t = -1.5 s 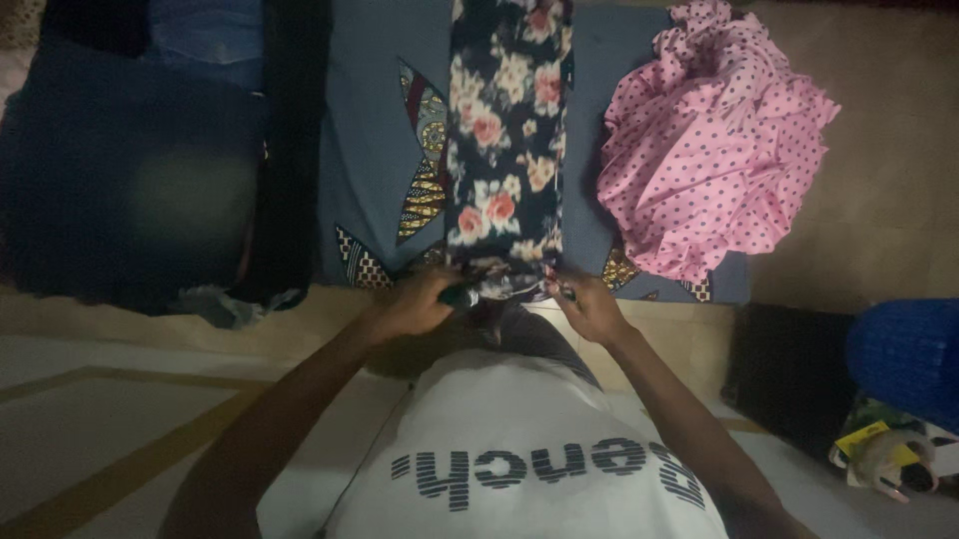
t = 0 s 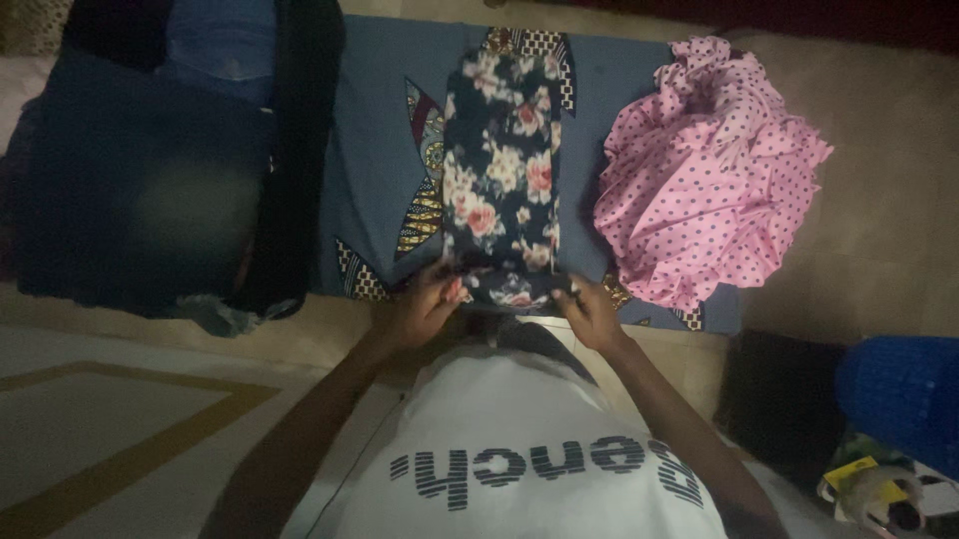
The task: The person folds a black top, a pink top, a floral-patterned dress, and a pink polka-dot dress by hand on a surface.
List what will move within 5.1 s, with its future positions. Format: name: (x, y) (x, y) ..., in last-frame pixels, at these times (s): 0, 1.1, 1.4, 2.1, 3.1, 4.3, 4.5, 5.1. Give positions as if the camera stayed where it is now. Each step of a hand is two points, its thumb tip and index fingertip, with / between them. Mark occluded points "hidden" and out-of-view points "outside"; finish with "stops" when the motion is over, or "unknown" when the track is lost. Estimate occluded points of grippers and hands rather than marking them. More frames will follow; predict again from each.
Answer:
navy floral dress: (502, 183) (497, 189) (499, 193) (498, 188) (499, 192) (453, 201) (424, 214) (173, 51)
left hand: (460, 291)/(460, 287) (471, 312)/(468, 259) (449, 261)/(453, 258) (451, 273)/(440, 228) (445, 180)/(440, 184) (433, 220)/(418, 207) (415, 222)/(407, 210) (138, 48)/(126, 52)
right hand: (557, 292)/(553, 285) (550, 296)/(541, 264) (561, 261)/(560, 249) (542, 272)/(554, 228) (547, 181)/(555, 181) (467, 186)/(470, 204) (439, 187)/(424, 202) (274, 114)/(273, 79)

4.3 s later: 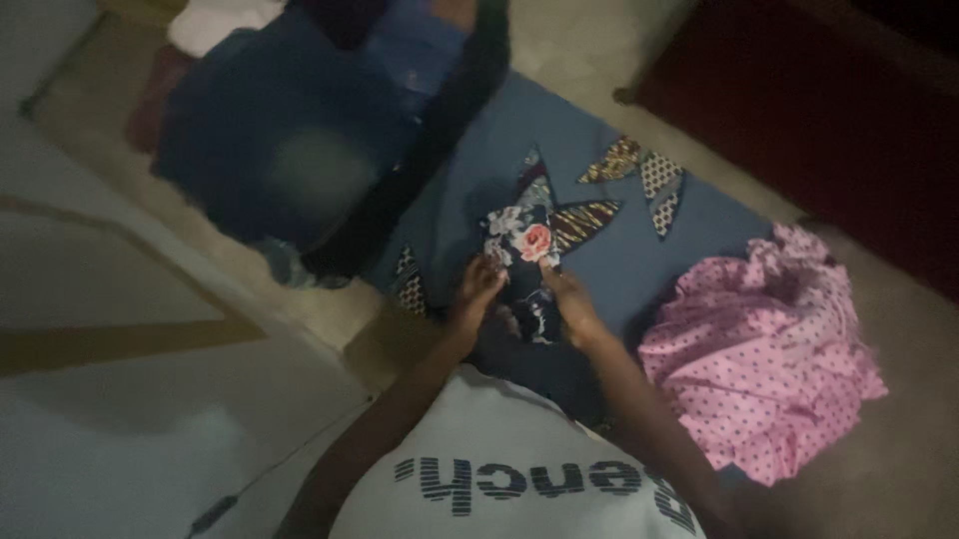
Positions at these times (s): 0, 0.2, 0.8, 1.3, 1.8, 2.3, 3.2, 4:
navy floral dress: (521, 266) (493, 268) (368, 49) (374, 30) (371, 40) stops
pink polka-dot dress: (760, 356) (760, 356) (760, 356) (760, 356) (770, 353) (756, 356) (655, 313) (850, 204)
left hand: (499, 277)/(489, 258) (487, 274)/(481, 257) (353, 42)/(339, 38) (434, 71)/(362, 50) (657, 272)/(662, 235) (731, 327)/(729, 307) (581, 248)/(590, 225) (501, 86)/(538, 26)
right hand: (544, 263)/(535, 278) (523, 256)/(502, 260) (433, 145)/(443, 113) (537, 183)/(554, 145) (813, 322)/(878, 325) (734, 371)/(786, 363) (706, 344)/(791, 350) outside

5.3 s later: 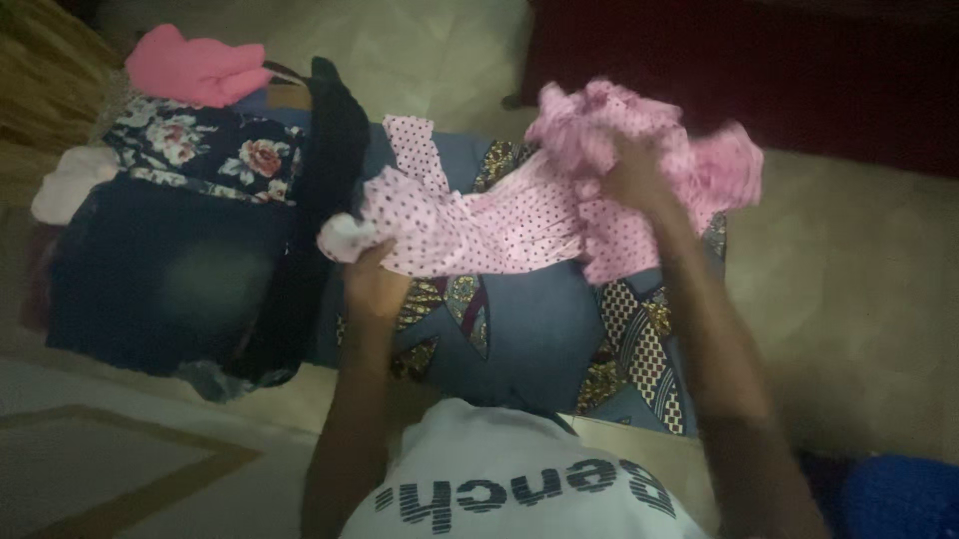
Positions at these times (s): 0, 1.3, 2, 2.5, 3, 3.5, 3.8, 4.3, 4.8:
pink polka-dot dress: (547, 202) (594, 239) (606, 125) (604, 41) (499, 260) (490, 253) (480, 250) (476, 240) (478, 239)
left hand: (387, 247)/(383, 205) (468, 241)/(489, 231) (450, 64)/(469, 62) (388, 55)/(394, 50) (376, 362)/(362, 346) (501, 366)/(497, 328) (541, 383)/(524, 335) (518, 349)/(522, 345) (510, 344)/(506, 340)
right hand: (578, 174)/(581, 137) (812, 437)/(796, 439) (737, 185)/(716, 181) (938, 153)/(923, 137) (673, 374)/(673, 372) (622, 375)/(617, 350) (548, 320)/(549, 266) (509, 264)/(513, 232) (480, 189)/(488, 185)

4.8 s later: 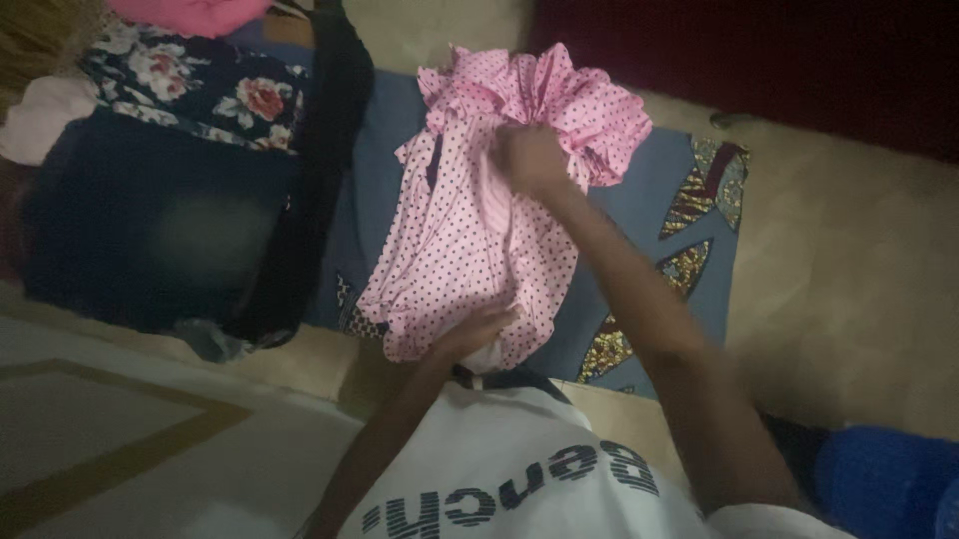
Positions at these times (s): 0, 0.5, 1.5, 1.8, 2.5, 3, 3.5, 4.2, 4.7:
pink polka-dot dress: (491, 202) (495, 190) (494, 193) (489, 186) (499, 188) (498, 191) (505, 182) stops
left hand: (515, 312)/(510, 307) (479, 307)/(483, 294) (460, 298)/(476, 294) (460, 298)/(479, 295) (413, 306)/(404, 303) (405, 308)/(391, 300) (454, 326)/(441, 304) (418, 314)/(435, 281) (428, 317)/(454, 295)
right hand: (495, 148)/(503, 144) outside/(587, 11) (540, 63)/(552, 67) outside (428, 161)/(417, 154) (377, 108)/(360, 87) (587, 27)/(574, 16) (516, 309)/(493, 283) (506, 319)/(495, 307)

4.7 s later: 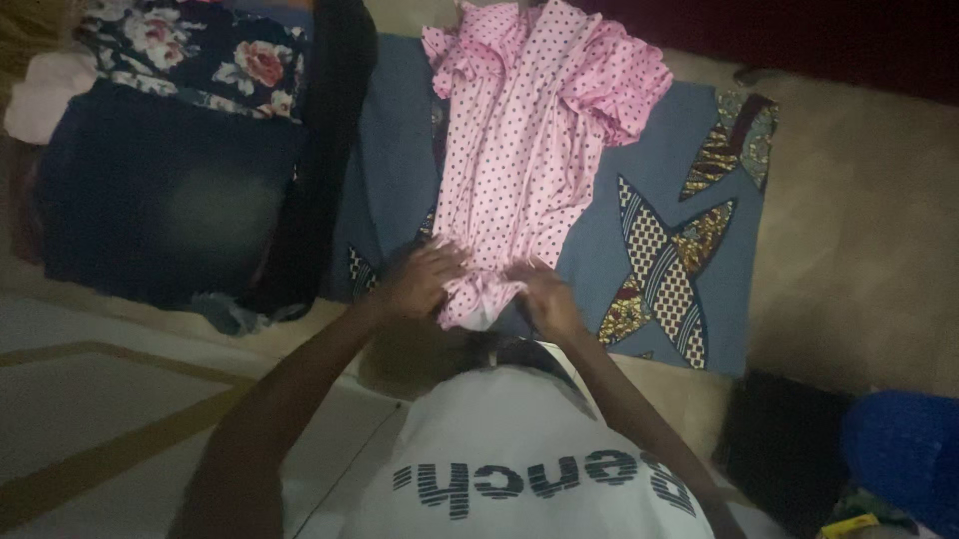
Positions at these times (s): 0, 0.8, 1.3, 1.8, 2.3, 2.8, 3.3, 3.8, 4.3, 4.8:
pink polka-dot dress: (524, 150) (536, 182) (538, 161) (543, 149) (541, 158) (541, 206) (538, 180) (539, 177) (539, 173) (540, 190)
left hand: (443, 291)/(469, 268) (480, 304)/(488, 317) (470, 267)/(487, 280) (488, 316)/(489, 259) (468, 310)/(491, 280) (470, 313)/(488, 311) (476, 195)/(481, 199) (461, 208)/(472, 186) (449, 252)/(494, 205) (442, 188)/(448, 189)
right hand: (522, 290)/(510, 278) (547, 313)/(556, 317) (578, 281)/(575, 272) (554, 326)/(574, 273) (601, 338)/(575, 306) (601, 337)/(588, 325) (608, 205)/(608, 205) (602, 212)/(609, 194) (623, 278)/(587, 226) (652, 209)/(647, 204)

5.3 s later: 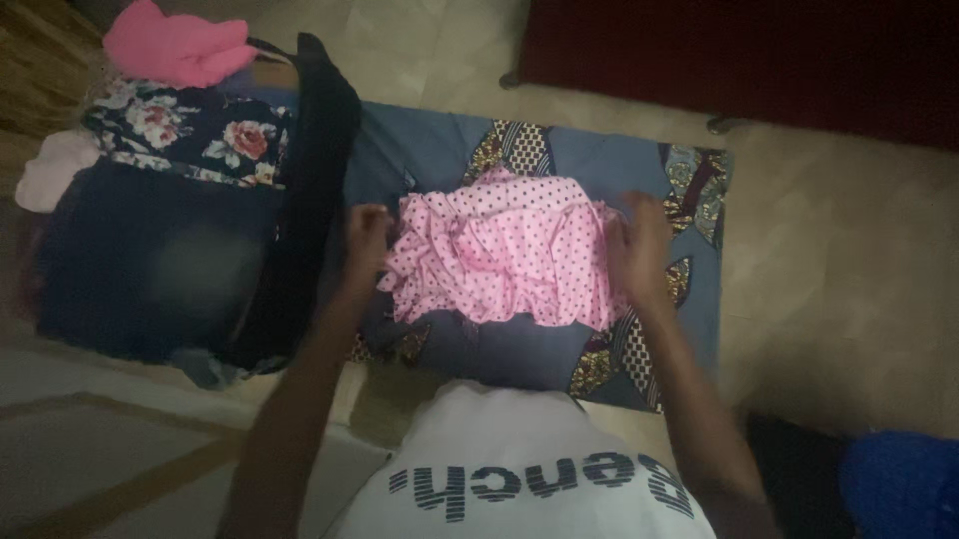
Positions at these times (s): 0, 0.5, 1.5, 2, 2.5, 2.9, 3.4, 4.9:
pink polka-dot dress: (505, 252) (508, 249) (508, 248) (532, 252) (563, 278) (547, 254) (483, 221) (26, 118)
left hand: (389, 215)/(386, 212) (457, 233)/(421, 200) (439, 246)/(446, 245) (486, 261)/(503, 234) (535, 260)/(563, 244) (486, 232)/(442, 201) (426, 241)/(413, 213) (70, 195)/(99, 177)
right hand: (611, 221)/(626, 197) (563, 239)/(586, 206) (557, 267)/(584, 235) (610, 246)/(580, 239) (592, 278)/(545, 263) (574, 246)/(533, 236) (507, 217)/(472, 208) outside

